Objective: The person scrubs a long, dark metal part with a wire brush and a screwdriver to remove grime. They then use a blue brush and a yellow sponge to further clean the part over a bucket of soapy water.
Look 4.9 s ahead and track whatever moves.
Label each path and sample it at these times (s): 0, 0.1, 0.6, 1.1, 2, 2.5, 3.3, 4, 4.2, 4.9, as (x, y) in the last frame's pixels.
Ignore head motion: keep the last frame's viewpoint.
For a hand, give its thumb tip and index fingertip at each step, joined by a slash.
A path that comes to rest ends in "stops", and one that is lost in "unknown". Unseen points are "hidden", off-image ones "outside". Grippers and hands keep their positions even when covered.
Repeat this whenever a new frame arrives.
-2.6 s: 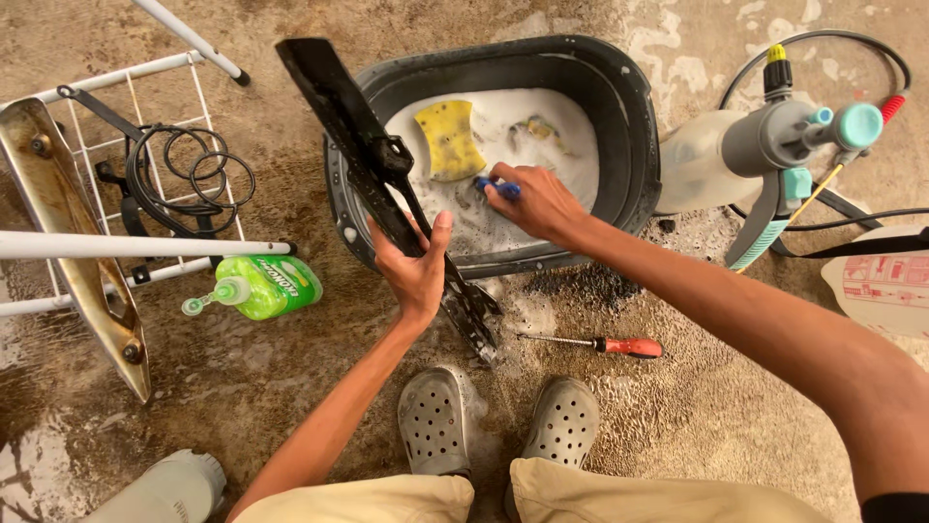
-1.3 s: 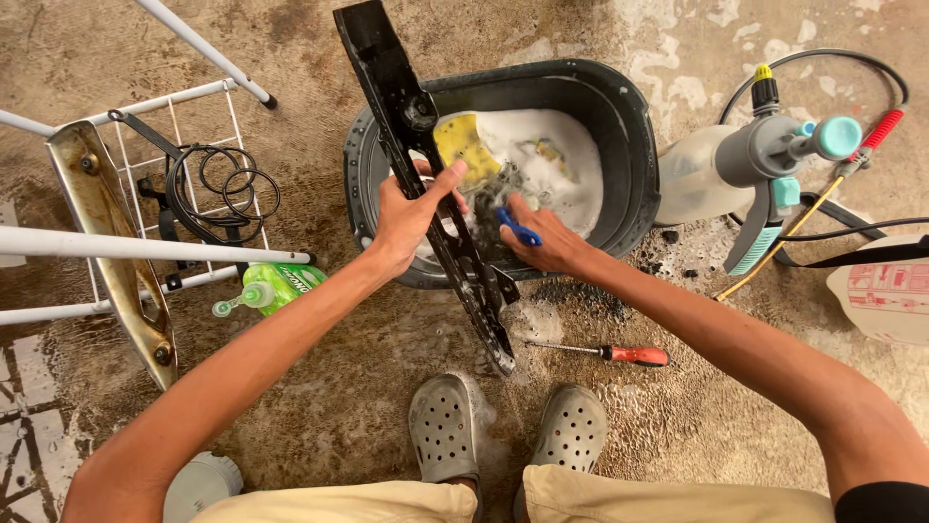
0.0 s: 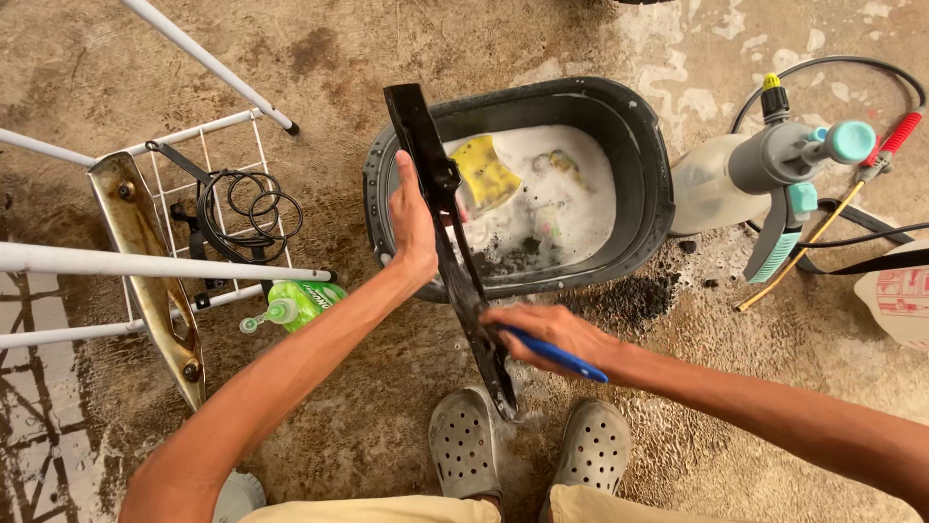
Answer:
long black metal chain guard: (450, 254) (452, 256) (454, 242) (448, 239) (446, 232) (440, 225) stops
blue-handled paintbrush: (530, 343) (527, 354) (519, 319) (526, 386) (515, 339) (529, 404) (546, 413) (548, 382) (548, 332) (536, 350)
left hand: (399, 163)/(447, 190) (400, 160)/(418, 212) (398, 148)/(410, 200) (398, 153)/(411, 204) (395, 156)/(433, 194) (383, 146)/(415, 186) (377, 145)/(400, 190) (365, 141)/(395, 186) (362, 143)/(397, 184) (372, 141)/(400, 187)
right hand: (505, 332)/(482, 312) (510, 350)/(485, 335) (499, 314)/(480, 303) (522, 400)/(532, 397) (505, 362)/(510, 354) (529, 420)/(545, 419) (541, 435)/(559, 436) (542, 402)/(556, 404) (541, 344)/(542, 348) (524, 354)/(536, 368)

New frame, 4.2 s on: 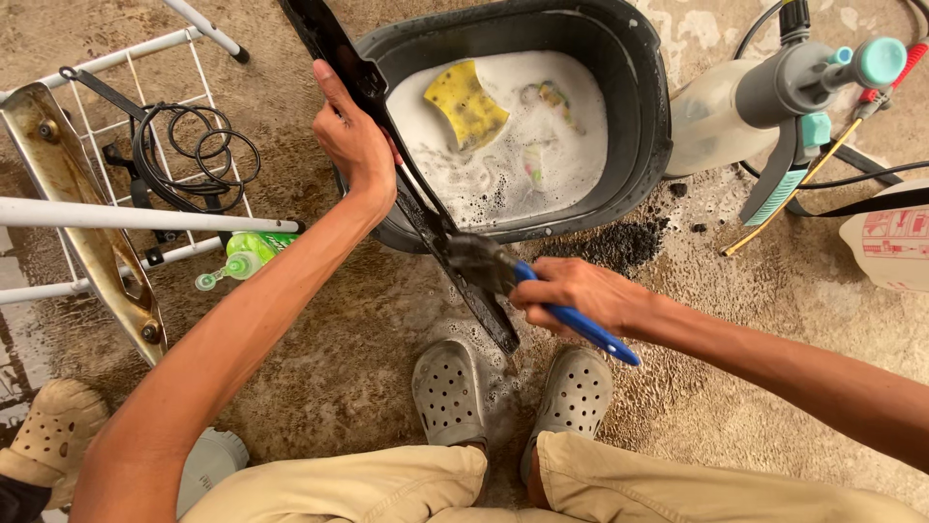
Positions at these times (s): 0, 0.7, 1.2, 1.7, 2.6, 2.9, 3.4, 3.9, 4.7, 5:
blue-handled paintbrush: (540, 293) (526, 312) (525, 299) (542, 305) (551, 179) (551, 179) (551, 179) (551, 179) (553, 157) (564, 149)
left hand: (319, 72)/(364, 125) (330, 70)/(368, 129) (336, 68)/(377, 128) (342, 73)/(384, 120) (403, 73)/(379, 74) (401, 68)/(371, 75) (397, 71)/(377, 91) (426, 100)/(380, 80) (408, 110)/(429, 131) (410, 103)/(427, 127)
right hand: (529, 304)/(529, 307) (510, 314)/(523, 327) (514, 310)/(513, 314) (544, 313)/(535, 328) (488, 284)/(495, 271) (472, 286)/(466, 264) (470, 277)/(473, 266) (477, 271)/(487, 260) (528, 171)/(549, 184) (483, 155)/(504, 113)

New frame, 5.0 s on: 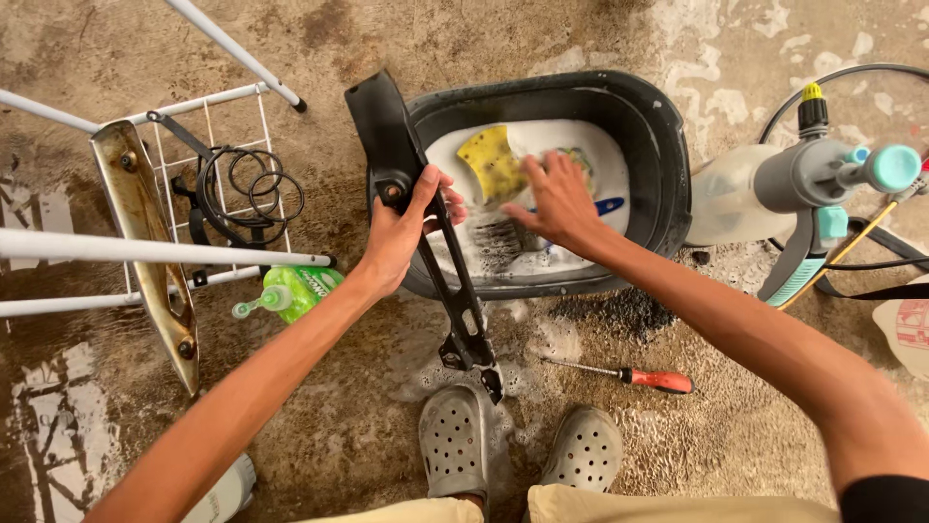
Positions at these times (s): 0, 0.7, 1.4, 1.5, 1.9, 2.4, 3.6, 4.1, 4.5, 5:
long black metal chain guard: (430, 232) (417, 232) (418, 238) (420, 244) (476, 243) (486, 239) (514, 227) (506, 274) (493, 282) (493, 367)
yellow sponge: (493, 161) (493, 176) (516, 172) (517, 188) (472, 125) (490, 123) (534, 93) (558, 126) (522, 296) (522, 350)
left hand: (432, 172)/(447, 189) (418, 174)/(438, 187) (386, 167)/(437, 156) (364, 175)/(432, 153) (444, 219)/(447, 192) (455, 230)/(503, 204) (486, 139)/(543, 134) (498, 151)/(566, 134) (429, 249)/(501, 222) (406, 347)/(488, 280)
right hand: (502, 211)/(525, 174) (505, 181)/(497, 172) (522, 177)/(521, 136) (526, 205)/(532, 148) (474, 168)/(524, 109) (497, 200)/(518, 140) (508, 142)/(584, 40) (545, 140)/(602, 86) (523, 311)/(552, 278) (526, 346)/(548, 322)

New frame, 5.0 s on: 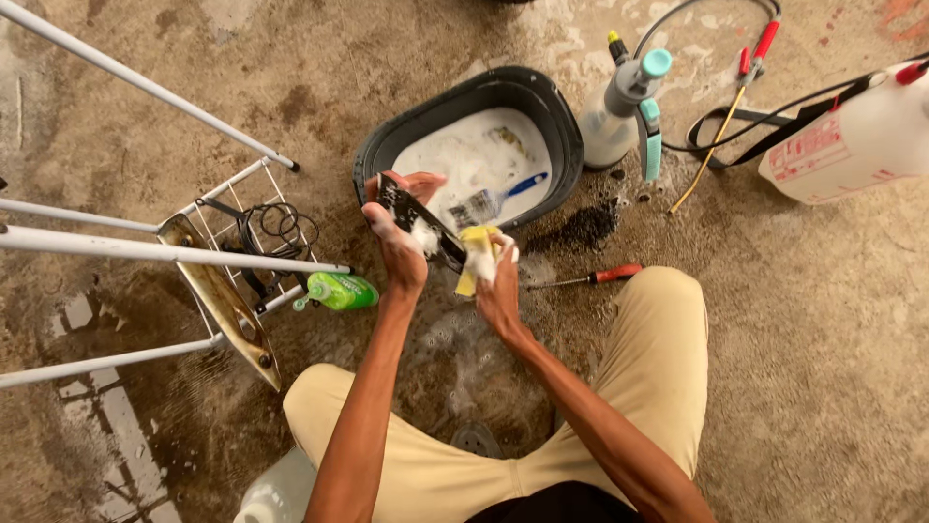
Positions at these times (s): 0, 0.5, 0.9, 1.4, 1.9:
yellow sponge: (475, 257) (474, 253) (484, 265) (486, 276) (491, 279)
left hand: (368, 214)/(410, 187) (388, 204)/(415, 189) (386, 193)/(411, 183) (377, 184)/(404, 177) (373, 194)/(398, 184)
right hand: (472, 248)/(485, 234) (473, 242)/(487, 228) (481, 258)/(495, 245) (487, 269)/(497, 258) (491, 274)/(500, 267)

